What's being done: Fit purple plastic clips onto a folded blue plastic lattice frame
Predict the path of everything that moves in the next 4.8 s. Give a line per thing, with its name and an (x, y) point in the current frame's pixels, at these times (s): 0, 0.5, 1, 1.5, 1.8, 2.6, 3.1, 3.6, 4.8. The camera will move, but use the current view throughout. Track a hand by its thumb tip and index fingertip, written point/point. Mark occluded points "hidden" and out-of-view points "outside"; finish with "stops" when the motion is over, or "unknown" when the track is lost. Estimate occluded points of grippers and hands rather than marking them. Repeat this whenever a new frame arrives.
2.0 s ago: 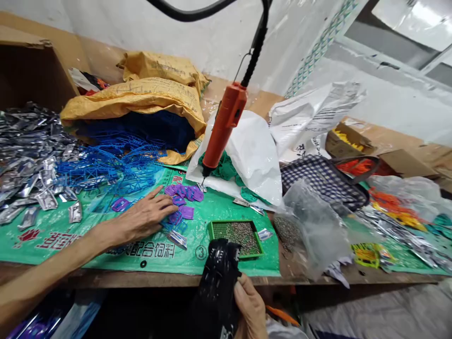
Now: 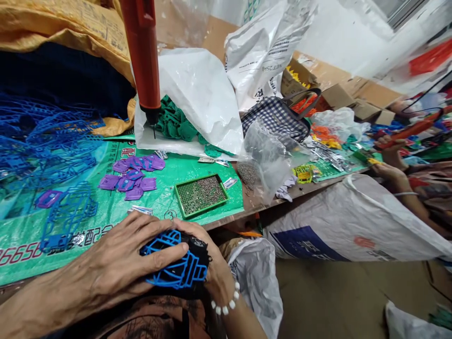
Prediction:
black toy car chassis: hidden (161, 238) (156, 235) (153, 230) (139, 222) (140, 221) (136, 221) (136, 221) (140, 221)
blue plastic lattice frame: (173, 261) (143, 239) (141, 236) (138, 232) (124, 223) (127, 221) (124, 221) (123, 220) (130, 220)
left hand: (152, 256)/(184, 247) (141, 246)/(159, 218) (138, 246)/(155, 218) (136, 239)/(154, 211) (123, 235)/(141, 207) (131, 232)/(132, 202) (127, 235)/(130, 205) (127, 236)/(131, 204) (127, 236)/(137, 207)

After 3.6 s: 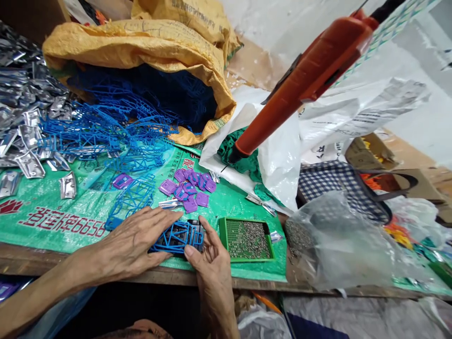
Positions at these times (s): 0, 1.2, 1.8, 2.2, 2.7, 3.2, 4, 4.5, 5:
black toy car chassis: (181, 240) (183, 241) (180, 242) (180, 243) (186, 243) (192, 243) (180, 241) (168, 241) (167, 239)
blue plastic lattice frame: (176, 237) (180, 239) (178, 240) (178, 241) (184, 241) (190, 240) (177, 239) (165, 238) (158, 241)
purple plastic clip: hidden hidden hidden hidden hidden (174, 185) (207, 249) (193, 243) (162, 233)
left hand: (164, 249)/(181, 218) (163, 249)/(183, 223) (159, 248)/(181, 222) (164, 250)/(180, 225) (179, 255)/(189, 221) (185, 246)/(191, 219) (176, 248)/(187, 217) (163, 248)/(169, 198) (169, 250)/(164, 196)
right hand: (187, 246)/(199, 217) (176, 262)/(194, 218) (174, 261)/(191, 218) (174, 260)/(190, 217) (194, 216)/(194, 207) (171, 189)/(169, 185) (210, 250)/(215, 262) (194, 241)/(201, 232) (167, 231)/(163, 228)

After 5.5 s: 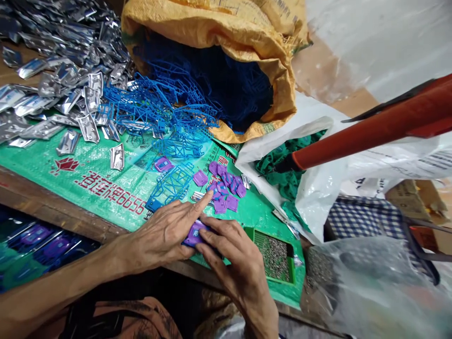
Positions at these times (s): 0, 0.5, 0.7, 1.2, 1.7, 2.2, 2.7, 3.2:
blue plastic lattice frame: (191, 240) (191, 240) (190, 240) (192, 241) (203, 243) (208, 236) (213, 238) (215, 237)
purple plastic clip: (196, 233) (202, 234) (198, 233) (199, 233) (200, 236) (203, 232) (206, 235) (208, 234)
left hand: (195, 244)/(212, 194) (197, 244)/(212, 195) (196, 243)/(212, 196) (198, 245)/(213, 195) (191, 243)/(208, 230) (201, 247)/(204, 239) (206, 243)/(206, 241) (206, 236)/(208, 239)
right hand: (200, 246)/(196, 234) (205, 248)/(203, 234) (204, 248)/(202, 228) (202, 244)/(199, 231) (200, 243)/(207, 224) (224, 248)/(232, 227) (234, 240)/(232, 223) (226, 209)/(221, 202)

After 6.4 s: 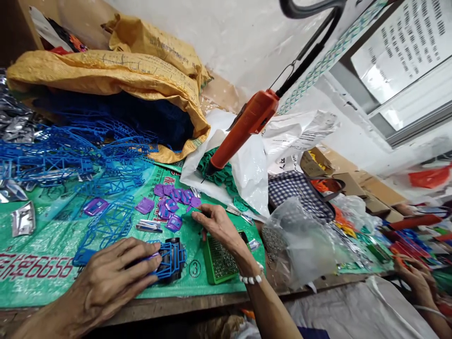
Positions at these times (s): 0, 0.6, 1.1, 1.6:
black toy car chassis: (168, 265) (167, 264) (163, 263) (155, 274)
blue plastic lattice frame: (164, 261) (162, 261) (159, 260) (153, 271)
purple plastic clip: (153, 258) (152, 258) (147, 259) (148, 269)
green plastic panel: hidden hidden (197, 215) (173, 260)
right hand: (190, 211)/(195, 223) (184, 212)/(195, 200) (190, 221)/(191, 202) (181, 240)/(184, 245)

